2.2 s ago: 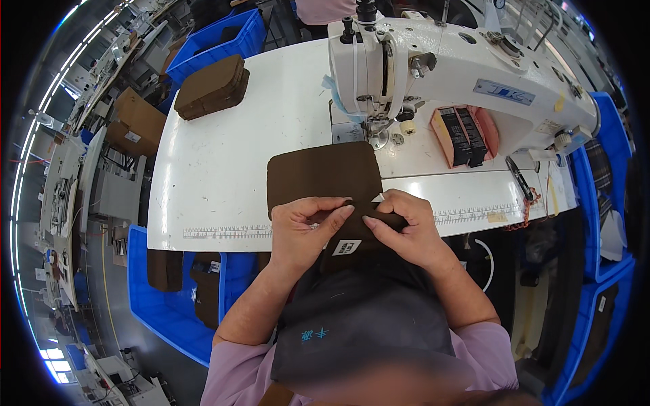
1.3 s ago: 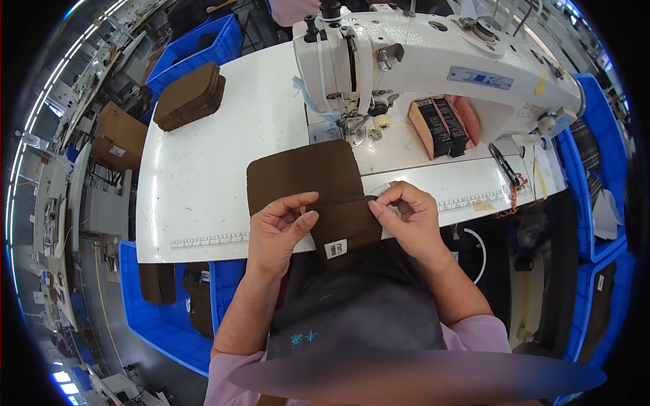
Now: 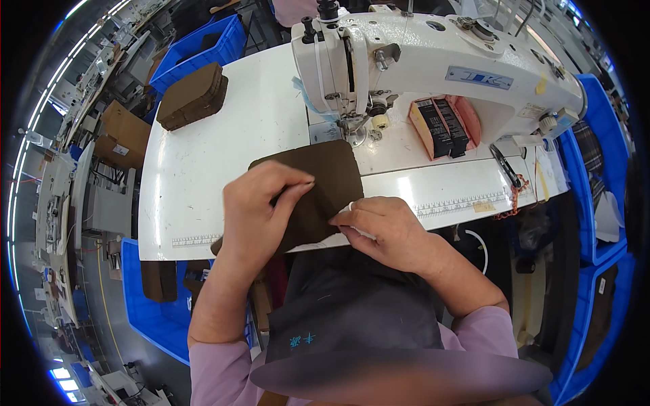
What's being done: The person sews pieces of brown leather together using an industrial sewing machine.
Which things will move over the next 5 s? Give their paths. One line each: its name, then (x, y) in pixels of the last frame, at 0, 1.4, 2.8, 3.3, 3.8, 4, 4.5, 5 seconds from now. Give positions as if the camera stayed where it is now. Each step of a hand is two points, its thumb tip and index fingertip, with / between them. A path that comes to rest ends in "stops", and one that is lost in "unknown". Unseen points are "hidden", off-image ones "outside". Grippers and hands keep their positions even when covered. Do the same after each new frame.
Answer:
brown pocket piece with white brand label: (289, 223) (310, 196) (304, 196) (292, 178) (291, 178) (292, 177) stops
plain brown rounded panel: (310, 175) (303, 182) (301, 185) (291, 165) (289, 164) (291, 163) stops
left hand: (303, 185)/(303, 178) (341, 159)/(336, 156) (342, 160)/(338, 152) (341, 165)/(339, 139) (341, 166)/(340, 140) (343, 165)/(340, 139) stops
right hand: (350, 234)/(338, 221) (370, 206)/(364, 196) (370, 208)/(366, 196) (361, 193)/(359, 184) (363, 194)/(357, 184) (363, 194)/(357, 184) (364, 189)/(359, 179) (364, 187)/(360, 178)

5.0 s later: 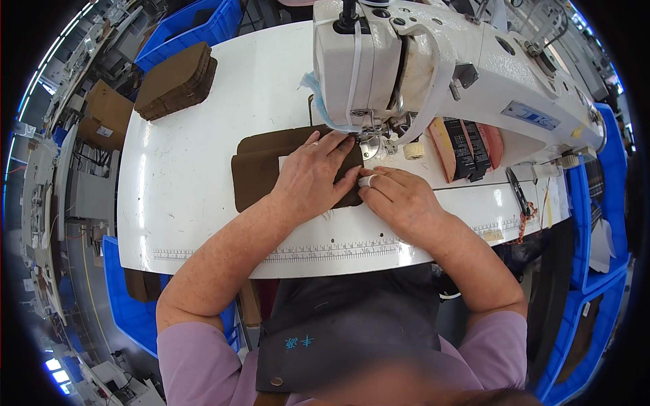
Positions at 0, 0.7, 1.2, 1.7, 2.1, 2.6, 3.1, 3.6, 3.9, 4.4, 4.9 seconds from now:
brown pocket piece with white brand label: (292, 181) (291, 173) (292, 173) (292, 173) (293, 173) (292, 171) (292, 168) (287, 148) (306, 191) (323, 195) (320, 188)
plain brown rounded panel: (291, 164) (293, 163) (293, 163) (293, 163) (294, 163) (294, 161) (293, 158) (287, 138) (297, 182) (312, 191) (309, 188)
left hand: (352, 170)/(348, 143) (340, 196)/(341, 186) (343, 195)/(343, 192) (341, 198)/(345, 189) (338, 205)/(349, 194) (339, 207)/(346, 196) (336, 204)/(353, 191) (340, 172)/(352, 159) (346, 165)/(346, 143) (345, 169)/(346, 147) (331, 257)/(334, 250)
right hand: (373, 204)/(370, 195) (367, 193)/(367, 184) (367, 195)/(368, 188) (368, 196)/(368, 188) (378, 196)/(371, 185) (378, 200)/(370, 194) (377, 202)/(370, 195) (374, 179)/(365, 159) (375, 175)/(367, 150) (374, 173)/(370, 153) (376, 209)/(377, 202)

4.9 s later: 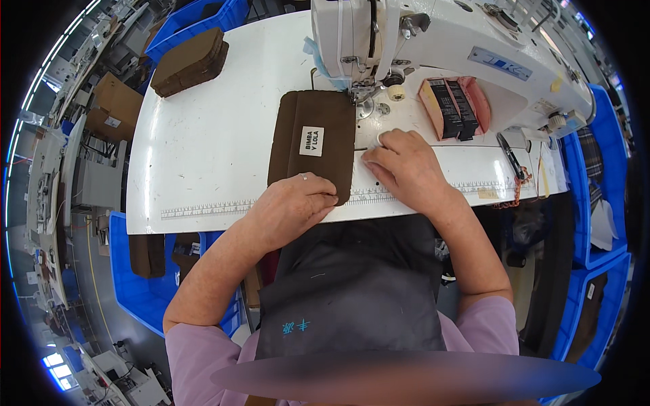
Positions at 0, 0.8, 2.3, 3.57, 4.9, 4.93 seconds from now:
brown pocket piece with white brand label: (321, 145) (323, 147) (323, 147) (325, 121) (304, 90) (302, 92)
plain brown rounded panel: (311, 145) (315, 146) (314, 145) (315, 119) (298, 93) (296, 95)
left hand: (331, 211)/(334, 203) (336, 199)/(338, 190) (334, 208)/(339, 202) (346, 151)/(355, 124) (333, 126)/(348, 116) (334, 126)/(348, 115)
right hand: (372, 165)/(373, 158) (356, 202)/(356, 192) (361, 214)/(360, 197) (371, 167)/(368, 160) (366, 132)/(362, 117) (367, 132)/(363, 117)

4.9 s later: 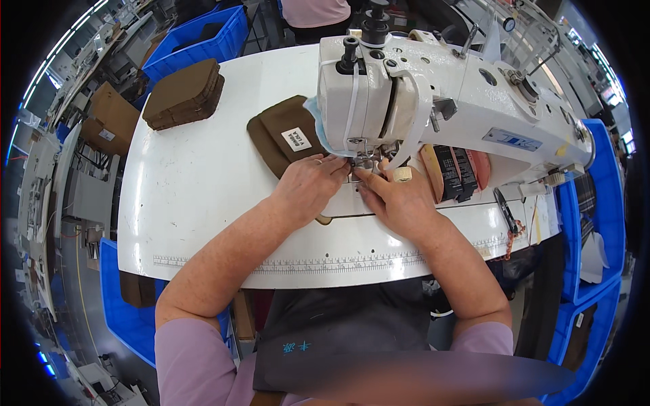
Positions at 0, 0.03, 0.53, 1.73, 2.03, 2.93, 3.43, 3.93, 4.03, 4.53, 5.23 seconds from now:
brown pocket piece with white brand label: (302, 141) (299, 143) (288, 153) (290, 187) (290, 182) (286, 145) (290, 197) (288, 217) (288, 216) (283, 204) (283, 204)
plain brown rounded panel: (295, 144) (293, 147) (284, 159) (288, 194) (288, 190) (284, 154) (290, 199) (286, 212) (286, 210) (283, 197) (283, 197)
black printed care label: hidden hidden hidden hidden hidden hidden (438, 168) (443, 165) (442, 163) (398, 218) (398, 223)
black printed care label: hidden hidden hidden hidden hidden hidden (461, 164) (461, 164) (461, 164) (461, 164) (467, 176)
left hand: (330, 182)/(345, 171) (331, 182)/(346, 170) (340, 193)/(342, 167) (344, 199)/(341, 167) (340, 206)/(347, 188) (332, 163)/(337, 155) (325, 173)/(310, 148) (304, 229)/(284, 183) (316, 235)/(308, 189) (397, 224)/(404, 221) (403, 219)/(404, 204)
right hand: (364, 191)/(360, 175) (364, 191)/(361, 175) (367, 189)/(365, 178) (364, 188)/(358, 175) (369, 196)/(362, 186) (368, 186)/(363, 172) (373, 186)/(375, 180) (451, 192)/(452, 178) (449, 191)/(450, 179) (418, 251)/(424, 248) (460, 199)/(465, 195)

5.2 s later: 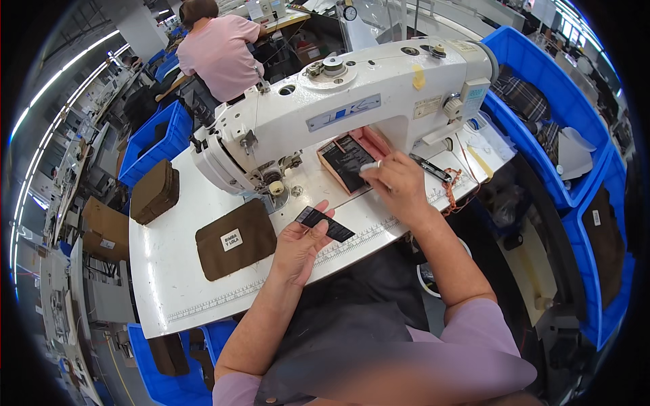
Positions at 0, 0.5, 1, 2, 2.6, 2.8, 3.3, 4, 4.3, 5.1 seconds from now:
black printed care label: (325, 224) (306, 215) (322, 231) (317, 238) (262, 226) (268, 222) stops
black printed care label: (359, 159) (319, 210) (322, 230) (316, 238) (261, 225) (267, 221) stops
left hand: (322, 219)/(322, 208) (319, 216)/(311, 211) (310, 247)/(304, 235) (315, 244)/(311, 237) (257, 221)/(255, 219) (264, 215)/(262, 214) (266, 215)/(262, 214) (265, 215)/(262, 214) (265, 215)/(261, 215) (277, 243)/(274, 222)
right hand: (368, 180)/(367, 175) (334, 240)/(339, 208) (343, 235)/(338, 219) (338, 238)/(336, 230) (298, 251)/(287, 236) (297, 253)/(285, 237) (297, 252)/(284, 236) (288, 230)/(278, 215) (287, 230)/(278, 216) (288, 231)/(283, 217)

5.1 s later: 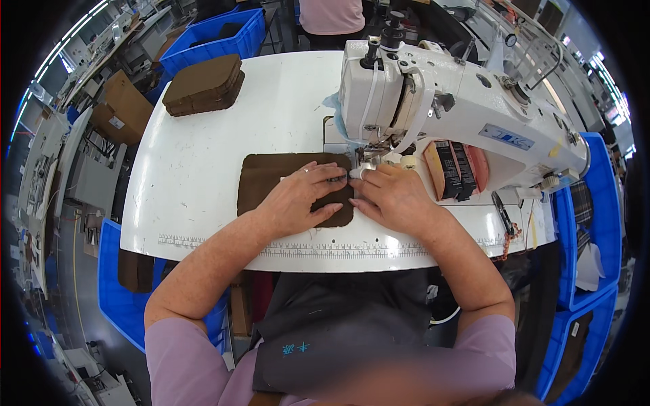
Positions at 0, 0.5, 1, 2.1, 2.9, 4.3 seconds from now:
brown pocket piece with white brand label: (290, 196) (303, 185) (301, 183) (299, 183) (305, 153) (164, 274)
plain brown rounded panel: (290, 188) (302, 177) (302, 175) (300, 175) (304, 145) (163, 268)
black printed care label: (336, 179) (349, 168) (352, 161) (352, 159) hidden (130, 284)
black printed care label: (337, 179) (350, 168) (353, 161) (353, 159) hidden (130, 284)
left hand: (336, 209)/(343, 184) (346, 199)/(354, 174) (346, 195)/(354, 171) (341, 194)/(354, 173) (353, 177)/(352, 142) (142, 272)/(142, 267)
right hand: (358, 202)/(359, 185) (368, 196)/(369, 176) (369, 194)/(369, 174) (375, 182)/(373, 174) (372, 185)/(368, 172) (396, 165)/(389, 157)

